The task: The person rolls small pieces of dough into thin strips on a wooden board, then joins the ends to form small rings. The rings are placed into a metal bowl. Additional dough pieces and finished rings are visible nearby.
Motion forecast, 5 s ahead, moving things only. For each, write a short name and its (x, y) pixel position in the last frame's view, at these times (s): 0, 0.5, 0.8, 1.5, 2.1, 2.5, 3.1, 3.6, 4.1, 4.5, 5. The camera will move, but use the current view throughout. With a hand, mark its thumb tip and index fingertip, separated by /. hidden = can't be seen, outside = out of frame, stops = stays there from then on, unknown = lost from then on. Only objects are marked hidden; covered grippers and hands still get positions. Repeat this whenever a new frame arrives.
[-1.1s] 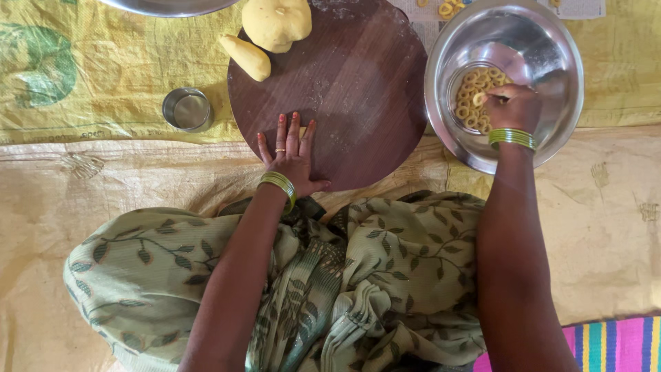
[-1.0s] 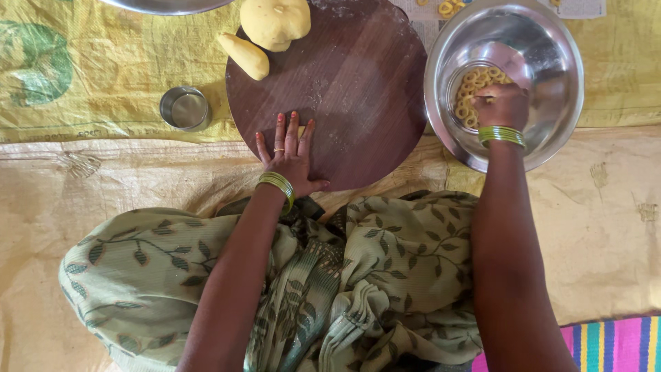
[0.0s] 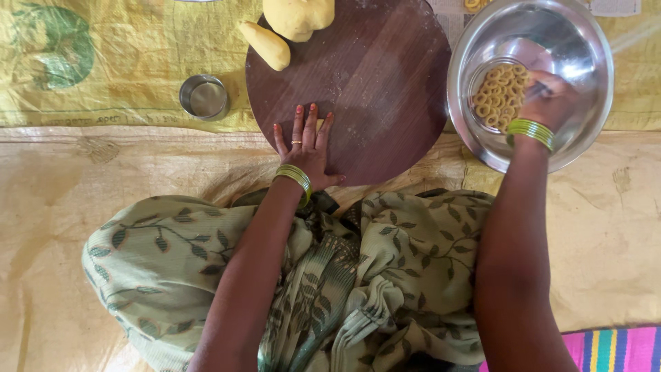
small flattened piece of yellow dough: (319, 125) (319, 125) (319, 125) (319, 125) hidden hidden hidden (331, 131) hidden hidden hidden
left hand: (343, 184)/(328, 113) (342, 182)/(334, 109) (333, 150)/(275, 95) (339, 145)/(295, 97) (383, 89)/(382, 38) (344, 110)/(333, 67) (331, 144)/(338, 128) (334, 138)/(334, 119) (344, 141)/(343, 120) (371, 129)/(360, 92) (362, 143)/(359, 101)
right hand: (528, 80)/(531, 71) (431, 140)/(432, 132) (379, 166)/(377, 156) (368, 174)/(367, 153) (379, 173)/(367, 151) (373, 172)/(368, 155) (371, 177)/(367, 154) (371, 176)/(366, 153) (371, 177)/(367, 155) (378, 170)/(369, 153) (375, 170)/(369, 149)

